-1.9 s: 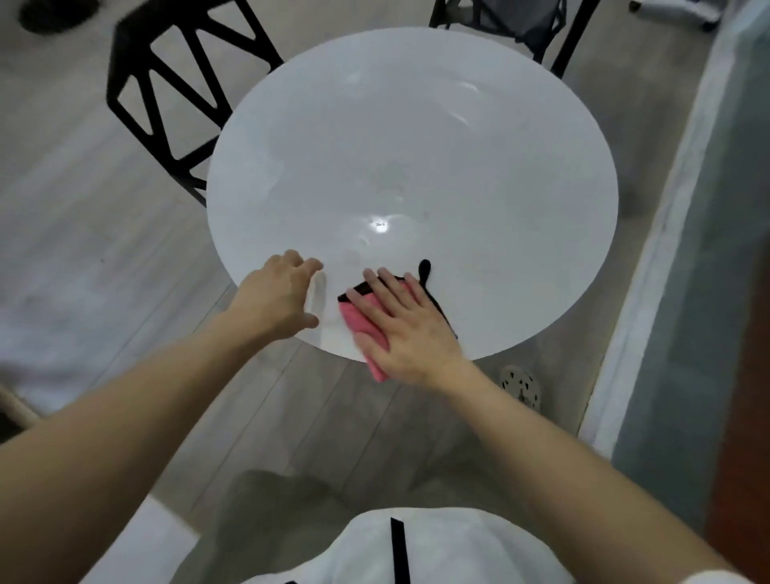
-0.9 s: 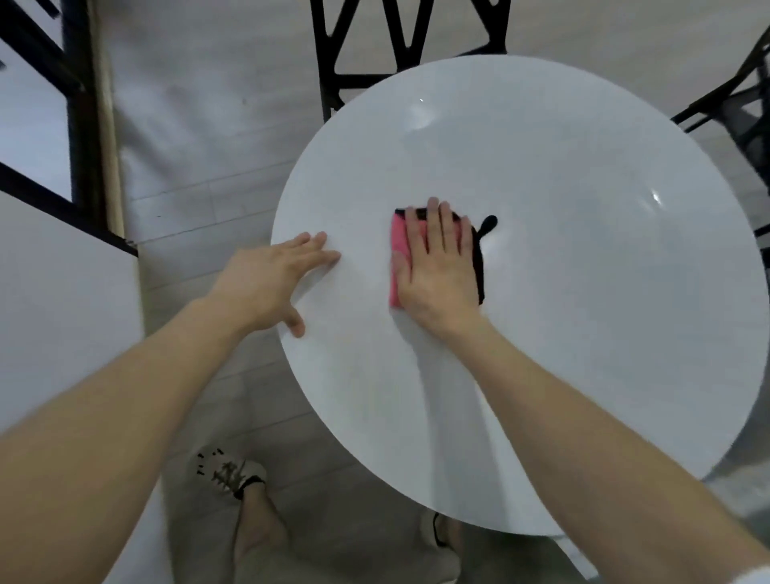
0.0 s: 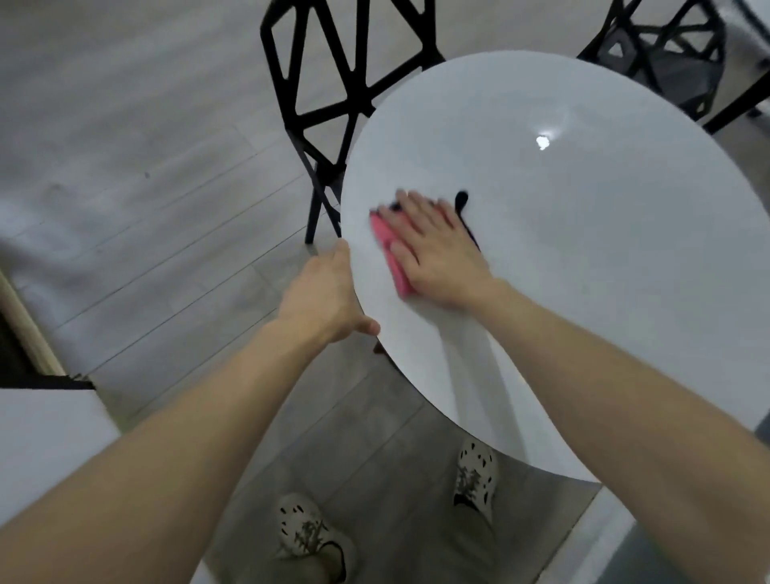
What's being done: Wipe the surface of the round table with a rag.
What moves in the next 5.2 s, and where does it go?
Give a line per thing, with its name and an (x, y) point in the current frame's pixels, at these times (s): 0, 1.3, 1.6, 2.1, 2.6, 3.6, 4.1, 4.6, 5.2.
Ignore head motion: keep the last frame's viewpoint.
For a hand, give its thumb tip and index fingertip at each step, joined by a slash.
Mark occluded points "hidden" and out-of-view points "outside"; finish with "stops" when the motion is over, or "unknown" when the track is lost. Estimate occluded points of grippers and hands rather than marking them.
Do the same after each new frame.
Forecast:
pink rag with black trim: (421, 247) (410, 257) (405, 176) (413, 237) (516, 282) (450, 372) (437, 336) (569, 403) (706, 340)
left hand: (385, 336)/(355, 262) (370, 335)/(340, 237) (364, 332)/(334, 238) (376, 331)/(340, 236) (340, 267)/(341, 230) (337, 208)/(362, 206) (422, 248)/(436, 241) (502, 394)/(553, 296) (500, 396)/(540, 298)
right hand: (394, 237)/(382, 197) (391, 281)/(355, 248) (371, 177)/(368, 140) (383, 227)/(389, 185) (486, 268)/(502, 230) (439, 338)/(485, 327) (413, 312)/(438, 277) (540, 379)/(567, 339) (688, 316)/(713, 290)

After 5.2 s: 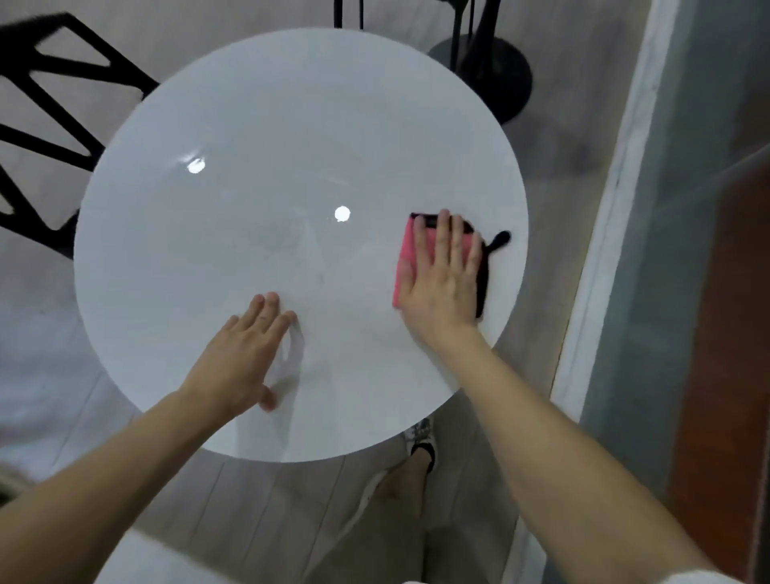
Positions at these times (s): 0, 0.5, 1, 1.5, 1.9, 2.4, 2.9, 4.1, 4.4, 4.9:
pink rag with black trim: (440, 264) (468, 189) (425, 258) (244, 298) (456, 241) (347, 245) (274, 275) (422, 236) (381, 89) (397, 146)
left hand: (283, 409)/(290, 303) (334, 379)/(289, 283) (333, 379)/(283, 285) (243, 363)/(191, 281) (247, 375)/(189, 294) (244, 373)/(178, 289) (244, 374)/(183, 301) (389, 288)/(297, 257) (388, 288)/(295, 253) (386, 285)/(292, 247)
right hand: (411, 254)/(430, 214) (436, 190)/(445, 147) (395, 266)/(394, 216) (207, 308)/(208, 261) (429, 231)/(465, 197) (316, 251)/(325, 208) (235, 295)/(220, 255) (400, 263)/(370, 232) (352, 104)/(341, 76) (367, 162)/(349, 132)

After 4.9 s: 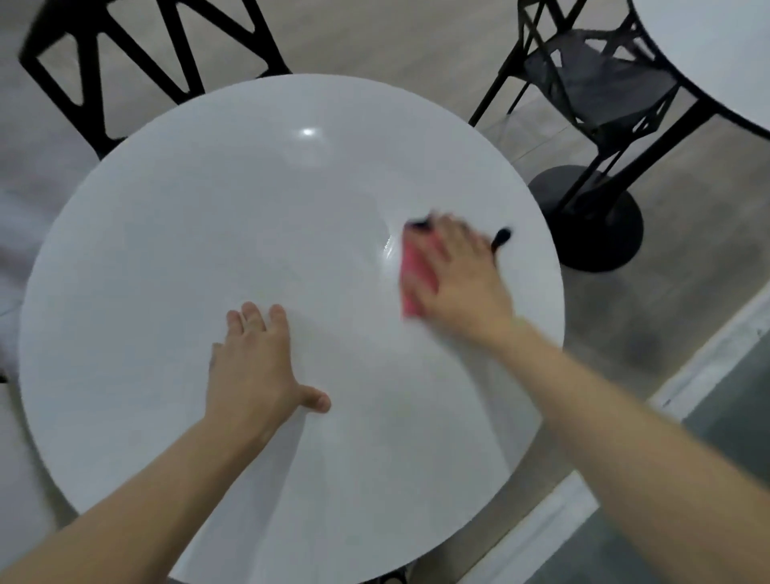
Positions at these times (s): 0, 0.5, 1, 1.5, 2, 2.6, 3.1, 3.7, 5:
pink rag with black trim: (448, 269) (436, 330) (320, 311) (202, 304) (181, 246) (207, 300) (459, 249) (465, 153) (441, 445)
left hand: (340, 407)/(278, 304) (343, 404)/(272, 300) (229, 420)/(204, 326) (163, 385)/(115, 265) (162, 383)/(114, 265) (164, 384)/(116, 268) (278, 375)/(193, 289) unknown
right hand: (407, 268)/(411, 225) (398, 342)/(392, 289) (282, 322)/(282, 271) (160, 312)/(166, 265) (136, 249)/(158, 207) (173, 303)/(185, 262) (422, 246)/(449, 214) (436, 149)/(444, 119) (401, 432)/(438, 381)

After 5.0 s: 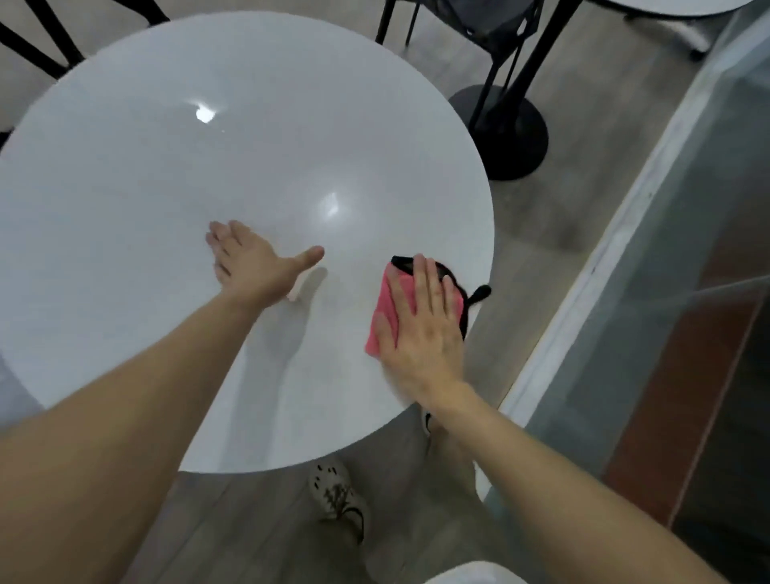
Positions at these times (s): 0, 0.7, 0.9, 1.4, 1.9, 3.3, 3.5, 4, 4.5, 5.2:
pink rag with black trim: (416, 309) (404, 198) (368, 104) (309, 159) (295, 116) (143, 186) (246, 157) (148, 169) (147, 228) (223, 158)
left hand: (322, 247)/(226, 225) (237, 246)/(190, 237) (256, 199)/(210, 205) (259, 211)/(216, 212) (261, 213)/(218, 214) (86, 266)/(59, 249) (89, 262)/(59, 244) (95, 263)/(61, 245) (92, 267)/(59, 246) (53, 235)/(51, 236)
right hand: (382, 310)/(401, 261) (368, 212)/(363, 169) (337, 116)/(330, 79) (298, 187)/(260, 165) (279, 139)/(247, 114) (98, 200)/(93, 158) (211, 172)/(206, 129) (116, 196)/(90, 161) (121, 259)/(84, 232) (193, 180)/(173, 140)

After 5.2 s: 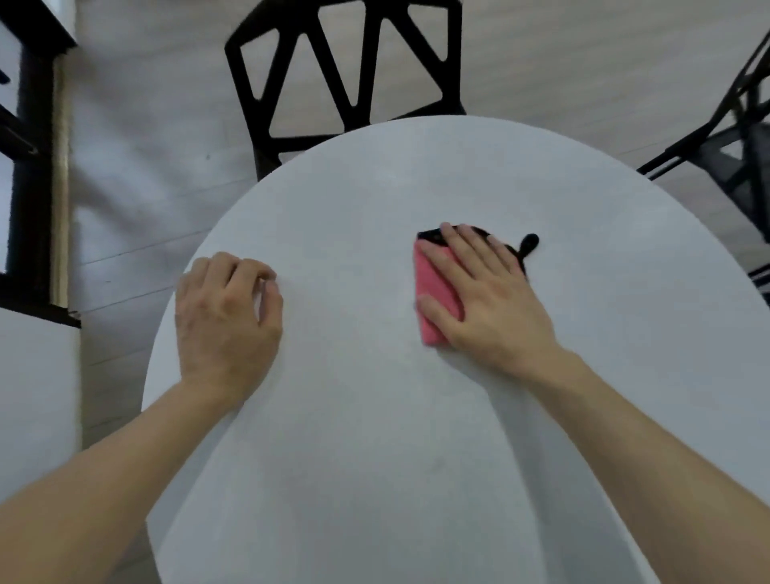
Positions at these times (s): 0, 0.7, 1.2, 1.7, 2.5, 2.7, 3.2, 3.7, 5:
pink rag with black trim: (469, 284) (480, 154) (465, 149) (466, 152) (466, 157) (493, 164) (670, 251) (734, 464) outside
left hand: (267, 279)/(263, 273) (288, 245)/(258, 211) (298, 244)/(288, 207) (313, 245)/(306, 222) (478, 291)/(473, 253) (477, 292)/(471, 254) (485, 292)/(476, 254) (523, 370)/(538, 326) (543, 486)/(578, 473)
right hand: (426, 292)/(428, 237) (444, 140)/(473, 116) (431, 138)/(459, 110) (435, 140)/(448, 108) (439, 139)/(439, 109) (471, 148)/(470, 119) (646, 224)/(662, 198) (710, 418)/(756, 401) outside

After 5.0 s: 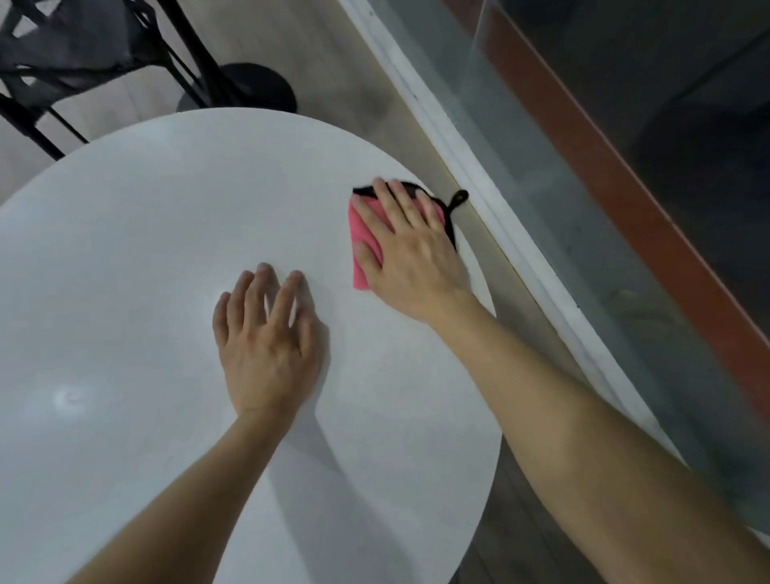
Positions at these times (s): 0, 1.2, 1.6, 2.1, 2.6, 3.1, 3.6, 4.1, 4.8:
pink rag with black trim: (399, 235) (416, 453) (377, 531) (269, 429) (205, 561) (231, 369) (138, 371) outside (331, 555)
left hand: (298, 305)/(290, 275) outside/(166, 493) outside/(142, 501) outside/(58, 511) outside/(51, 514) outside/(44, 528) outside outside (159, 583)/(156, 474)
right hand: (362, 237)/(365, 191) (374, 480)/(359, 415) (325, 548)/(331, 474) (230, 461)/(211, 403) outside/(138, 546) (184, 386)/(196, 327) (88, 380)/(119, 322) outside (281, 547)/(301, 481)

